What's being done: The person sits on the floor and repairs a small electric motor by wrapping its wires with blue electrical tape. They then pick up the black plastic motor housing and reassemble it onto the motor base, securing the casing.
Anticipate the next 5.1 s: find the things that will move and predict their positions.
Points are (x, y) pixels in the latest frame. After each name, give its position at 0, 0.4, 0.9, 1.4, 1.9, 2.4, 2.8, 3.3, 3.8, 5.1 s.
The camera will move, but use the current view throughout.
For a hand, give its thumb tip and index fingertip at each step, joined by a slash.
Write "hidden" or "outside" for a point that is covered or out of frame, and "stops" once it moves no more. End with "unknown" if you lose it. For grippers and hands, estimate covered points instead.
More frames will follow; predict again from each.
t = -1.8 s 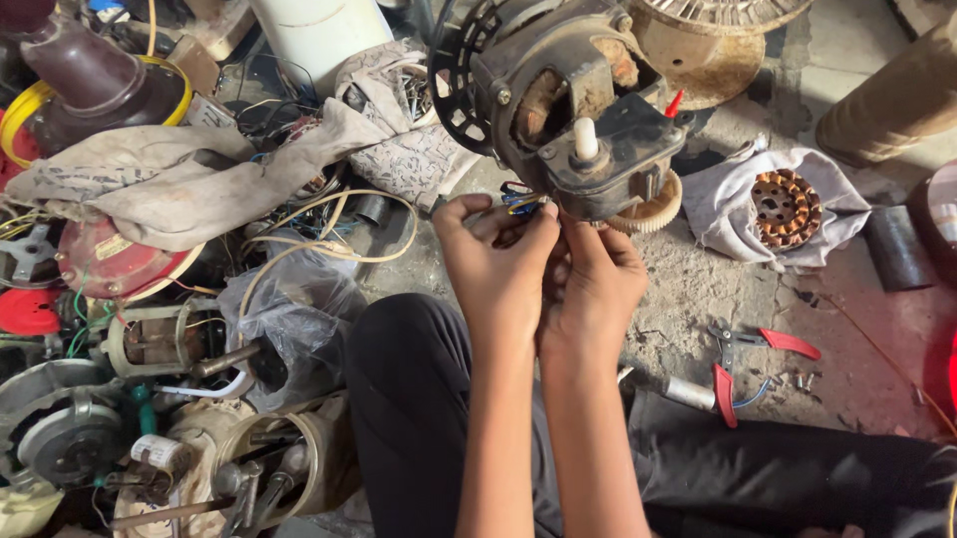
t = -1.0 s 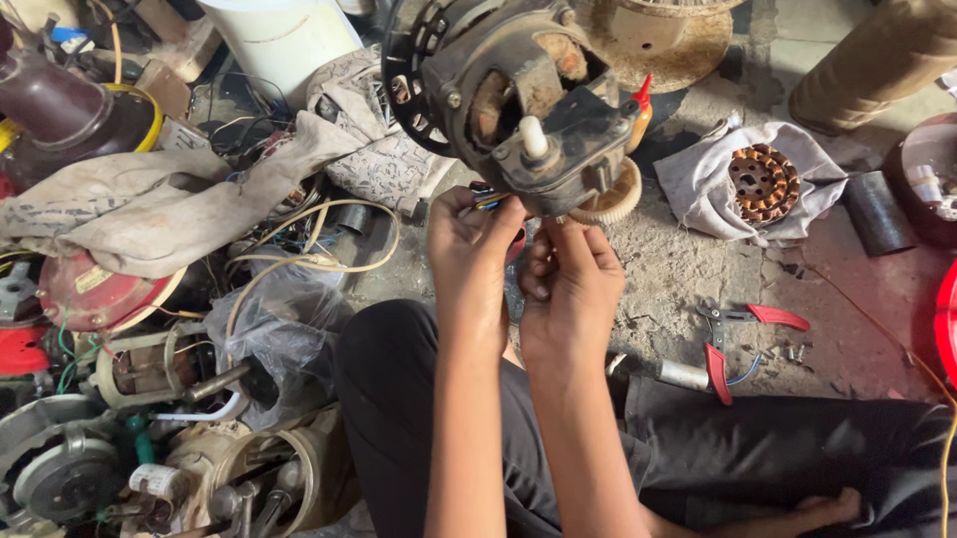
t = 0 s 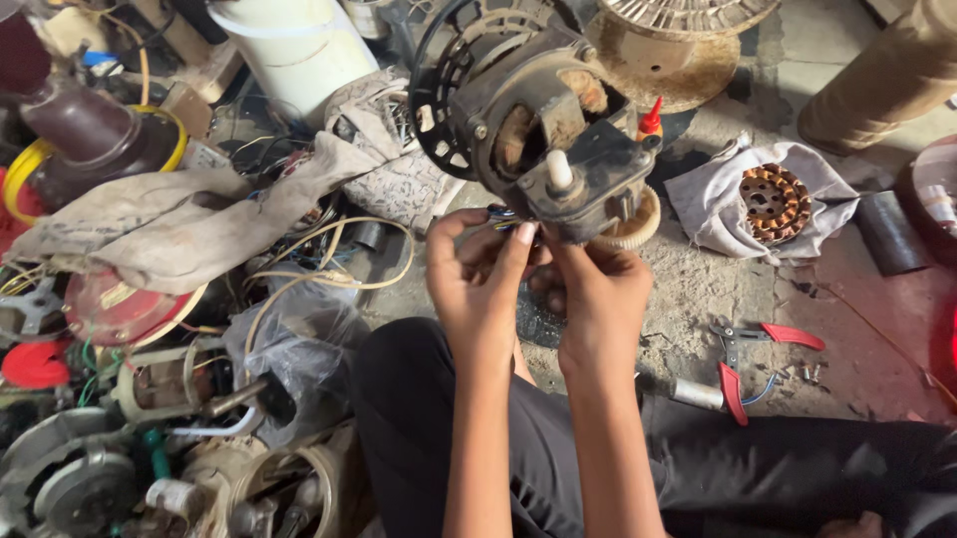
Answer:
table fan motor on black stand: (541, 142) (553, 143) (563, 143) (587, 140) (571, 136) (558, 188) (554, 191) (578, 202) (591, 208) (600, 237)
left hand: (526, 228)/(488, 212) (540, 245)/(497, 236) (546, 251)/(495, 236) (515, 261)/(487, 254) (532, 260)/(500, 208) (542, 256)/(529, 242) (556, 258)/(531, 230) (598, 246)/(569, 255) (604, 266)/(589, 266) (630, 359)/(628, 360)
right hand: (559, 228)/(549, 237) (577, 238)/(567, 249) (574, 245)/(571, 246) (586, 239)/(573, 239) (603, 239)/(577, 227) (573, 305)/(549, 288) (609, 259)/(668, 202) (598, 264)/(599, 197) (610, 270)/(636, 201) outside

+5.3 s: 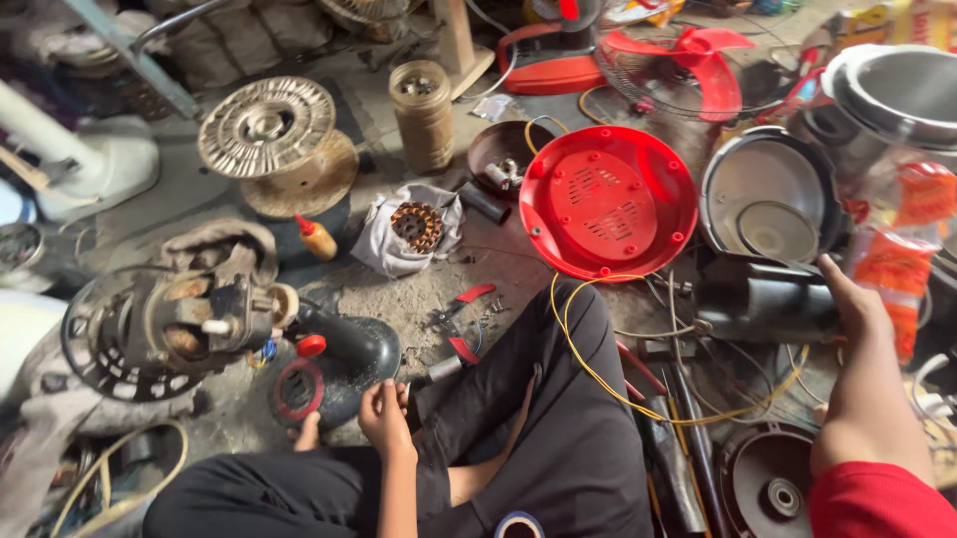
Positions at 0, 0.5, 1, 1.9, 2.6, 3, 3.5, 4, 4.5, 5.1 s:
table fan motor on black stand: (247, 329) (247, 329) (247, 329) (252, 324) (242, 330) (298, 380) (323, 372) (324, 360) (328, 357) (308, 378)
black plastic motor housing: (766, 302) (658, 357) (480, 447) (339, 350) (258, 384) (144, 392) (104, 400) (101, 384) (90, 402) (164, 352)
left hand: (391, 379)/(392, 380) (450, 408)/(454, 407) (454, 454)/(433, 403) (247, 395)/(269, 364) (244, 391)/(278, 367) (223, 413)/(223, 397) (245, 377)/(226, 365) (246, 375)/(232, 362) (249, 367)/(239, 360) (247, 380)/(242, 372)
right hand: (818, 250)/(825, 286) (636, 236)/(657, 213) (603, 322)/(599, 258) (458, 373)/(475, 249) (409, 394)/(430, 255) (331, 386)/(340, 236) (296, 388)/(311, 243) (288, 367)/(295, 232) (292, 382)/(288, 240) (305, 368)/(264, 223)

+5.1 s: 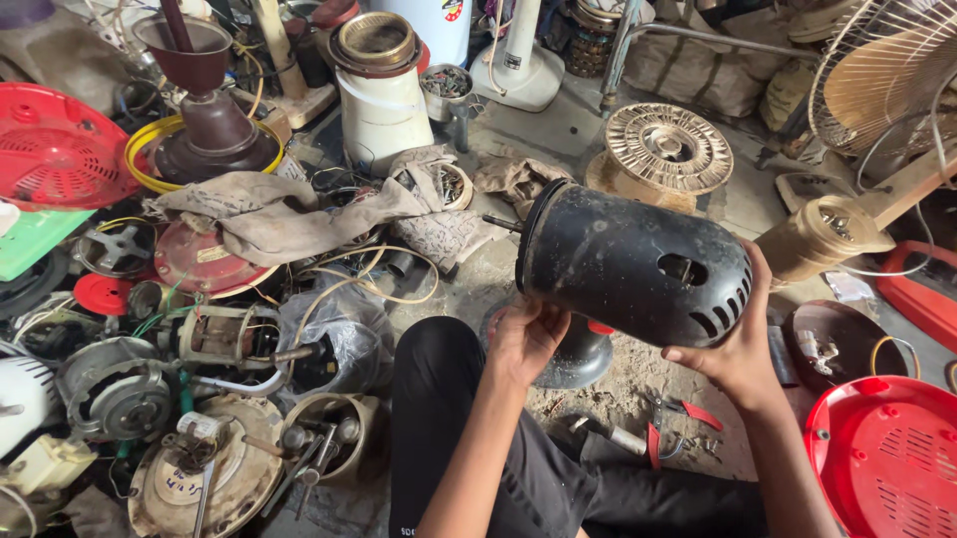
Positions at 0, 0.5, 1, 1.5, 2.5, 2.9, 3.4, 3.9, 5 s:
table fan motor on black stand: (577, 341) (584, 318) (587, 310) (596, 322) (583, 319) (584, 341) (590, 342) (545, 375) (528, 397)
black plastic motor housing: (636, 265) (645, 229) (647, 227) (652, 236) (638, 245) (620, 266) (519, 400) (429, 488) outside
left hand: (535, 298)/(535, 289) (544, 277)/(559, 277) (542, 272)/(543, 266) (531, 260)/(532, 233) (548, 205)/(548, 177) (548, 166)/(555, 184) (462, 288)/(473, 272) (370, 380)/(368, 369) (409, 468)/(396, 443)
right hand: (663, 357)/(742, 236) (692, 301)/(730, 201) (695, 309)/(750, 193) (685, 320)/(750, 204) (681, 333)/(720, 198) (650, 360)/(714, 229) (544, 507)/(568, 425) outside/(497, 472) (473, 478)/(463, 440)

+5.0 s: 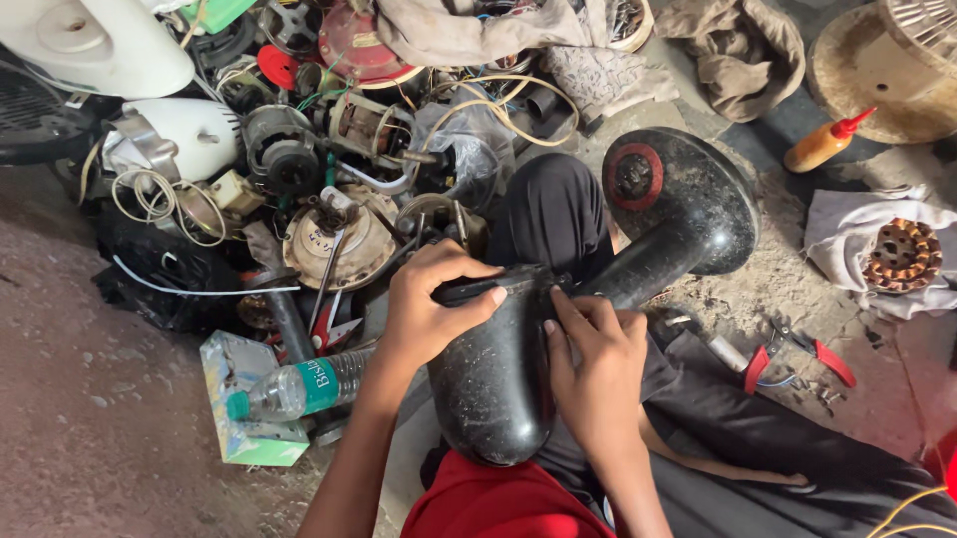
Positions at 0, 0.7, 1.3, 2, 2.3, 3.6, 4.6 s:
table fan motor on black stand: (636, 269) (666, 299) (695, 299) (680, 362) (702, 343) (610, 122) (691, 180)
black plastic motor housing: (493, 371) (486, 383) (535, 401) (543, 402) (537, 404) (663, 266) (798, 86)
left hand: (498, 295)/(492, 270) (473, 293)/(457, 301) (430, 289)/(485, 322) (517, 309)/(515, 321) (520, 321)/(512, 331) (493, 175)/(554, 134) (643, 84)/(659, 28)
right hand: (555, 327)/(554, 291) (555, 318)/(541, 295) (646, 327)/(617, 340) (748, 266)/(681, 264) (622, 253)/(640, 212) (862, 211)/(725, 177) (861, 160)/outside

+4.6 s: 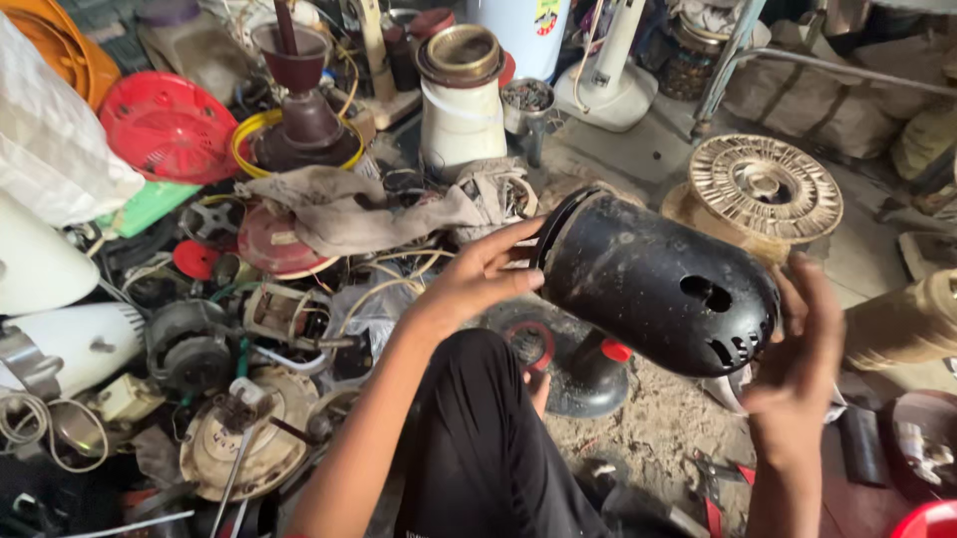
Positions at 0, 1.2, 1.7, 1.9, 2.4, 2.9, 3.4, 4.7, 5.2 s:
table fan motor on black stand: (591, 359) (599, 376) (598, 371) (594, 370) (586, 356) (592, 353) (592, 348) (628, 344) (629, 347)
black plastic motor housing: (658, 284) (648, 268) (647, 264) (652, 268) (664, 280) (683, 278) (670, 261) (693, 267) (692, 271)
left hand: (534, 278)/(541, 227) (560, 303)/(552, 290) (568, 307)/(552, 290) (562, 300)/(554, 289) (561, 303)/(559, 301) (565, 300)/(560, 300) (559, 300)/(555, 291) (623, 175)/(639, 168) (617, 177)/(637, 176)
right hand: (721, 355)/(823, 268) (663, 335)/(750, 251) (662, 329)/(753, 249) (663, 337)/(758, 254) (810, 356)/(798, 272) (925, 365)/(878, 298) (721, 322)/(717, 301) (584, 317)/(584, 297) (610, 319)/(607, 313)

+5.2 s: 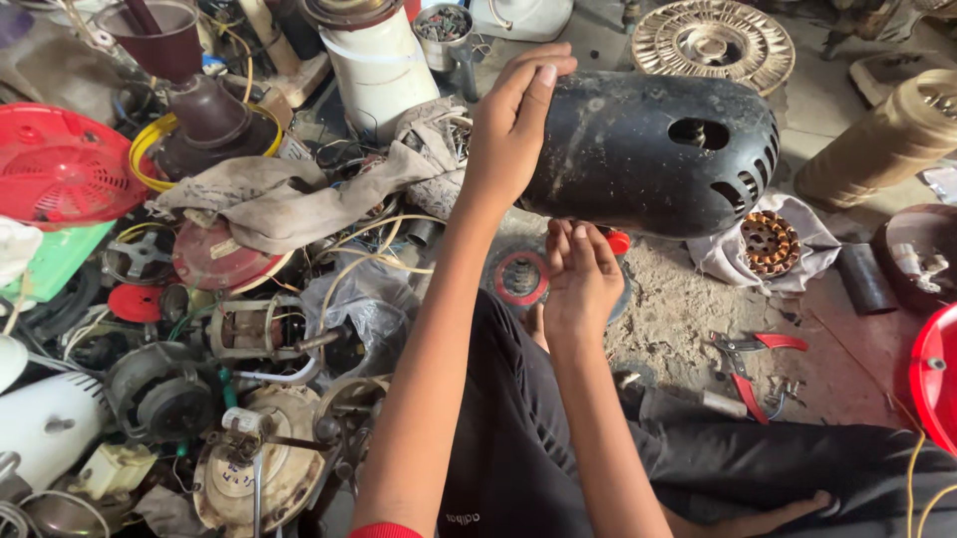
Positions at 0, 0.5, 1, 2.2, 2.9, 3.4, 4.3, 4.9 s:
table fan motor on black stand: (610, 251) (613, 250) (563, 257) (578, 263) (584, 259) (598, 266) (583, 259) (580, 251)
black plastic motor housing: (650, 152) (658, 145) (646, 155) (630, 156) (634, 155) (627, 170) (614, 167) (607, 167)
left hand: (546, 72)/(567, 68) (558, 110)/(523, 55) (524, 222)/(525, 219) (529, 224)/(520, 197) (526, 161)/(512, 125) (561, 95)/(545, 97) (507, 60)/(551, 81) (554, 59)/(572, 52)
right hand: (584, 232)/(579, 226) (566, 218)/(572, 221) (582, 246)/(571, 226) (666, 206)/(750, 105) (663, 215)/(750, 96) (652, 229)/(742, 97) (739, 89)/(696, 81) (700, 107)/(661, 97)

